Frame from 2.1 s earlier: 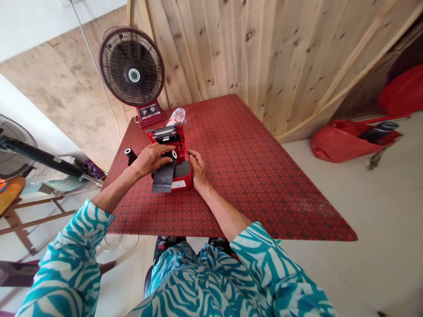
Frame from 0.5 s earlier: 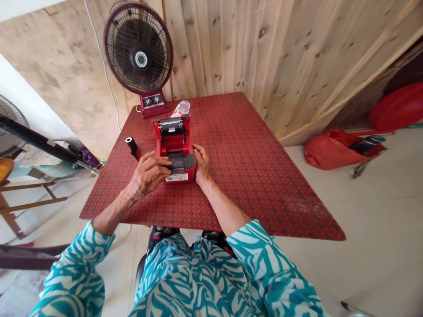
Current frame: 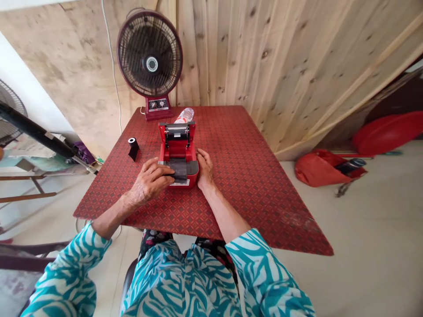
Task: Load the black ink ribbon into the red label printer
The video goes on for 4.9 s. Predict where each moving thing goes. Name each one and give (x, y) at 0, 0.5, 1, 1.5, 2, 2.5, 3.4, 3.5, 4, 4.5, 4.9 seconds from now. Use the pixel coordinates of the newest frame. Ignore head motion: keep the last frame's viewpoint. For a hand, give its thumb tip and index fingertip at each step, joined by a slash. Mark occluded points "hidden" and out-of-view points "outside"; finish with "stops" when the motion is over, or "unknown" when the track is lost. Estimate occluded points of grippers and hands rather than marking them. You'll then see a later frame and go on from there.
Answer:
black ink ribbon roll: (177, 165) (177, 163) hidden hidden hidden hidden hidden (180, 166) (180, 166) (182, 153) (177, 154)
left hand: (170, 181)/(174, 182) (170, 183)/(176, 184) (168, 180)/(171, 174) (163, 155)/(162, 145) (163, 154)/(164, 149) (165, 158)/(165, 148) (162, 166)/(167, 146) (162, 167)/(168, 147) (163, 162)/(165, 150) (184, 162)/(183, 159) (170, 159)/(178, 151)
right hand: (199, 152)/(196, 148) (200, 125)/(190, 128) (194, 151)/(192, 151) (193, 151)/(193, 142) (194, 152)/(195, 142) (193, 156)/(194, 143) (199, 156)/(197, 151) stops

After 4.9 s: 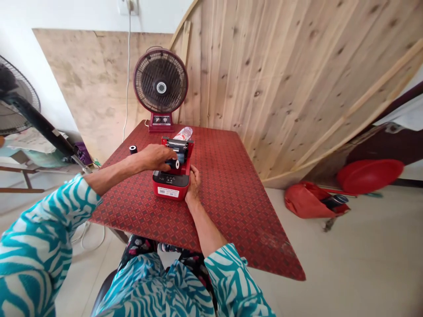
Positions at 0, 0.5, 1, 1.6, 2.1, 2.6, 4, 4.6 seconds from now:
black ink ribbon roll: (172, 164) (151, 151) stops
black ink ribbon roll: (133, 151) (133, 151) (133, 151) (132, 152) (175, 163) (173, 169) (171, 171) hidden
left hand: (166, 168)/(174, 162) (151, 154)/(150, 149) (133, 143)/(132, 136) (135, 151)/(133, 149) (172, 168)/(178, 165) (174, 167)/(178, 166) (167, 192)/(175, 189) (166, 195)/(174, 191)
right hand: (190, 171)/(188, 166) (191, 172)/(190, 167) (191, 172)/(190, 167) (191, 172)/(189, 167) (190, 171)/(187, 165) (191, 171)/(188, 165) (198, 158)/(196, 154) (190, 162)/(188, 160)

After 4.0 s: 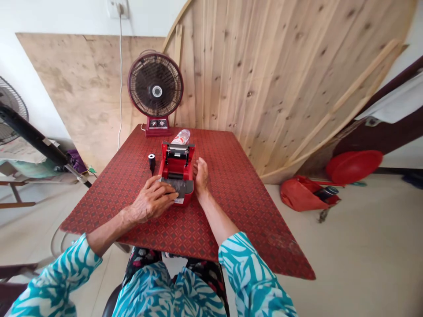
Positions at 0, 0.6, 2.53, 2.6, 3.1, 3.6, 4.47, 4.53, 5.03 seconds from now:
black ink ribbon roll: (175, 178) hidden hidden hidden (176, 164) (176, 167) (140, 152) (134, 154) (138, 165)
left hand: (172, 199)/(180, 197) (170, 203)/(180, 199) (161, 180)/(165, 162) (161, 180)/(165, 162) (160, 178)/(163, 165) (175, 175)/(180, 173) (140, 161)/(137, 149) (135, 161)/(130, 151) (140, 161)/(138, 157)
right hand: (200, 161)/(197, 158) (192, 166)/(189, 164) (195, 174)/(192, 169) (195, 174)/(192, 170) (193, 173)/(191, 168) stops

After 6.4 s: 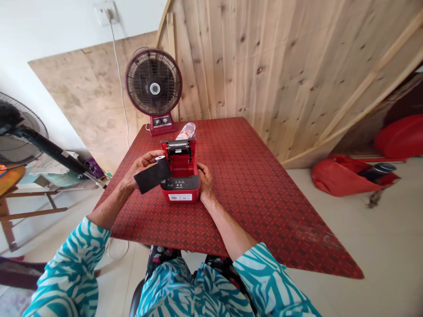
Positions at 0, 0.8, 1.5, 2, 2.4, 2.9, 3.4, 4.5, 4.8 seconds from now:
black ink ribbon roll: (161, 166) (181, 169) (180, 173) (180, 173) (180, 172) (179, 172) (178, 172) hidden hidden
left hand: (160, 163)/(164, 155) (181, 174)/(186, 170) (176, 179)/(179, 180) (177, 176)/(178, 178) (178, 180)/(180, 182) (178, 181)/(180, 183) (179, 186)/(181, 187) (169, 170)/(168, 159) (166, 169)/(166, 160)
right hand: (198, 169)/(194, 165) (199, 170)/(194, 164) (199, 170)/(195, 165) (198, 170)/(194, 165) (198, 170)/(195, 165) (198, 171)/(196, 166) (199, 141)/(194, 141) (194, 165)/(195, 155) (198, 164)/(195, 157)

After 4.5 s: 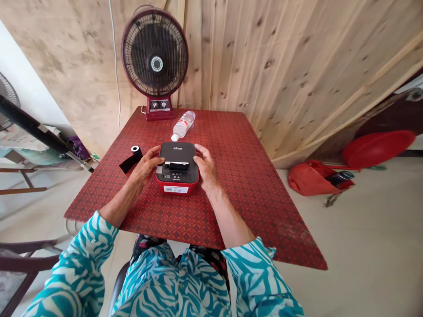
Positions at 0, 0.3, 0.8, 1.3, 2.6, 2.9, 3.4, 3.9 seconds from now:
black ink ribbon roll: hidden hidden hidden (176, 165) (174, 158) (176, 155) (134, 125) (144, 135)
left hand: (166, 160)/(164, 147) (162, 158)/(163, 148) (158, 168)/(161, 148) (159, 167)/(160, 148) (173, 163)/(177, 162) (174, 161)/(182, 153) (136, 131)/(129, 116) (143, 138)/(142, 130)
right hand: (192, 156)/(193, 146) (196, 156)/(193, 149) (198, 158)/(193, 153) (197, 158)/(192, 153) (194, 157)/(189, 151) (194, 158)/(190, 152) stops

